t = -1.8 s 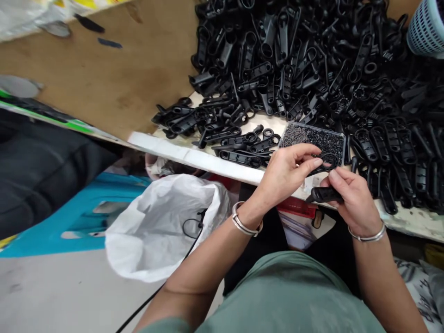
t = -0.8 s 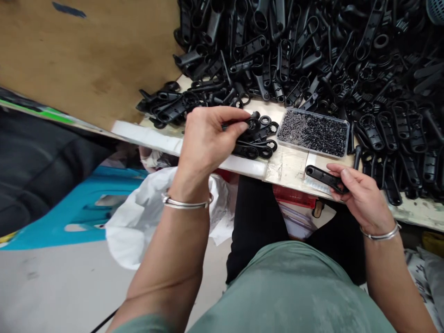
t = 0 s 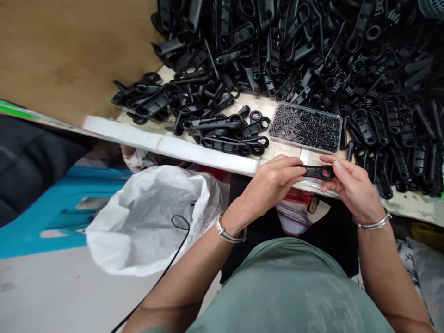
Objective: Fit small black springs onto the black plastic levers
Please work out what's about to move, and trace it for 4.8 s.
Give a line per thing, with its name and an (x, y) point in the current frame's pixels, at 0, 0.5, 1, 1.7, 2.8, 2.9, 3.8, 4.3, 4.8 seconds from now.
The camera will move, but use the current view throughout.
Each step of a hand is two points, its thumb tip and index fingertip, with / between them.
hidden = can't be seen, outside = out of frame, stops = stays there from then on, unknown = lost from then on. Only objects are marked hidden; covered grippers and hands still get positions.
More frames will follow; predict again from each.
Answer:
black plastic lever: (316, 172) (311, 169) (303, 165) stops
small black spring: hidden hidden hidden hidden (319, 138) (318, 139) (319, 147) (325, 142) hidden
left hand: (305, 177)/(308, 175) (305, 175)/(304, 177) (296, 170)/(297, 174) (290, 122)/(294, 131) (320, 142)/(313, 133) (320, 142)/(313, 134) (310, 148)/(319, 149) (314, 143)/(327, 148) (293, 154)/(291, 164)
right hand: (330, 162)/(320, 160) (327, 168)/(323, 160) (330, 166)/(328, 160) (312, 132)/(311, 132) (320, 142)/(327, 131) (319, 142)/(326, 131) (322, 150)/(321, 142) (323, 144)/(319, 144) (328, 158)/(326, 159)

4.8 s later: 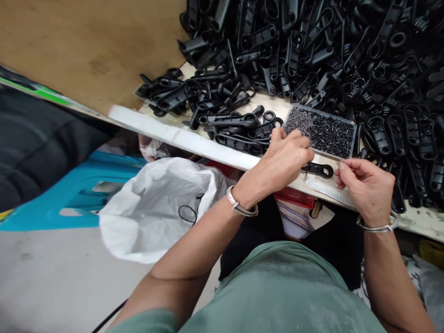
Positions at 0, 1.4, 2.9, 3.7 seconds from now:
left hand: (304, 158)/(301, 168) (313, 180)/(320, 165) (312, 179)/(320, 167) (312, 177)/(323, 171)
right hand: (339, 165)/(337, 165) (341, 180)/(337, 181) (330, 181)/(329, 192) (324, 179)/(324, 189)

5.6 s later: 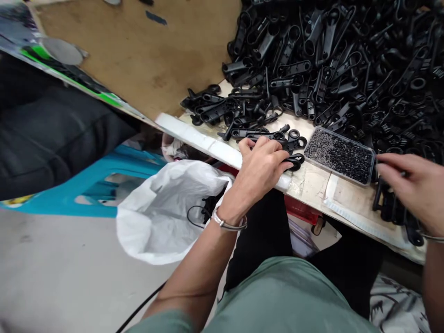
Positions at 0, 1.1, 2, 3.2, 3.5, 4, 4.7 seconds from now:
black plastic lever: hidden (319, 156) (330, 185) (334, 190) stops
left hand: (290, 163)/(287, 164) (280, 157)/(283, 159) (330, 193)/(333, 179) (335, 199)/(338, 190) (332, 197)/(337, 189) stops
right hand: (382, 170)/(374, 158) (335, 168)/(338, 169) (358, 191)/(348, 186) (351, 190)/(346, 188) (356, 186)/(347, 190) (349, 191)/(345, 190) (353, 184)/(343, 190)

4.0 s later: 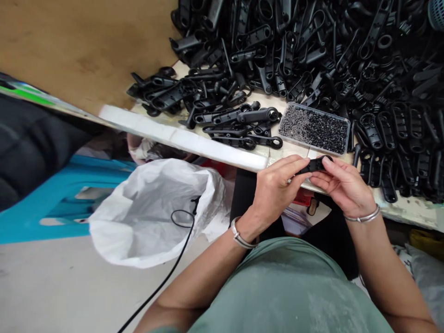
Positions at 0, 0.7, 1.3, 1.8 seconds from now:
left hand: (309, 171)/(311, 162) (307, 171)/(309, 161) (303, 172)/(307, 167) (296, 122)/(298, 133)
right hand: (322, 160)/(321, 161) (328, 154)/(320, 162) (337, 153)/(334, 152) (324, 139)/(324, 141)

